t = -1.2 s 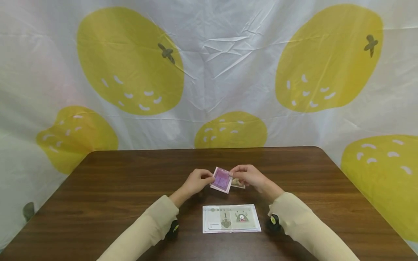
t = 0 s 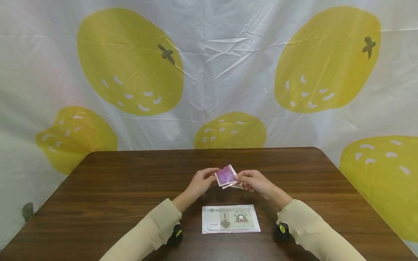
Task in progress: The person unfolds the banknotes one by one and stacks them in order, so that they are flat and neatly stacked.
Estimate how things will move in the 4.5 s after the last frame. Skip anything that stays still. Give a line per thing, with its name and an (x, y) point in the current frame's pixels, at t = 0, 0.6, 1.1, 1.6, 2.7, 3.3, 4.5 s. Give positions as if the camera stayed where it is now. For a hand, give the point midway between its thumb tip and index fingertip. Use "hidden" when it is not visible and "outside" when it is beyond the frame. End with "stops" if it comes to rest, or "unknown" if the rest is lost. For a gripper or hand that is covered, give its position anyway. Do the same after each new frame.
purple banknote: (226, 176) (228, 177) (225, 173) (229, 181) (234, 201) (234, 210) (232, 219)
left hand: (220, 170) (220, 174) (220, 173) (216, 168) (217, 189) (217, 198) (215, 205)
right hand: (236, 177) (238, 174) (239, 173) (242, 176) (245, 189) (245, 196) (244, 205)

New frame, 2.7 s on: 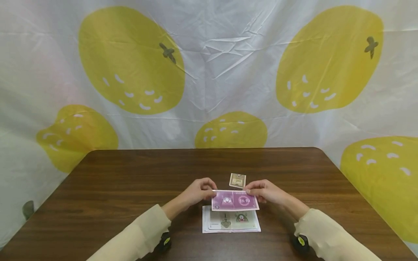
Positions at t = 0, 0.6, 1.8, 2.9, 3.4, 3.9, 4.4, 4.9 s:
purple banknote: (234, 201) (235, 209) (233, 218) stops
left hand: (218, 189) (218, 197) (216, 205) (221, 180) (226, 174) (230, 176) (231, 178) (230, 174)
right hand: (245, 189) (245, 196) (244, 204) (248, 178) (247, 173) (245, 177) stops

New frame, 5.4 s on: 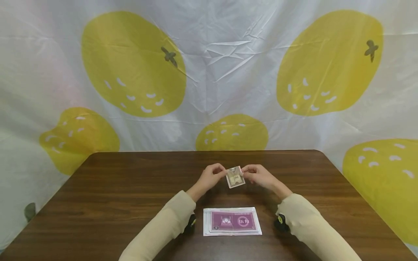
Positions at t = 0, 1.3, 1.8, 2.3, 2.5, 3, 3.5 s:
small brown banknote: (235, 177) (235, 171) (228, 167) (232, 175) (233, 179) (234, 192) hidden
left hand: (228, 170) (228, 169) (225, 168) (222, 164) (223, 169) (223, 184) unknown
right hand: (241, 171) (242, 168) (241, 167) (244, 168) (244, 171) (244, 182) unknown

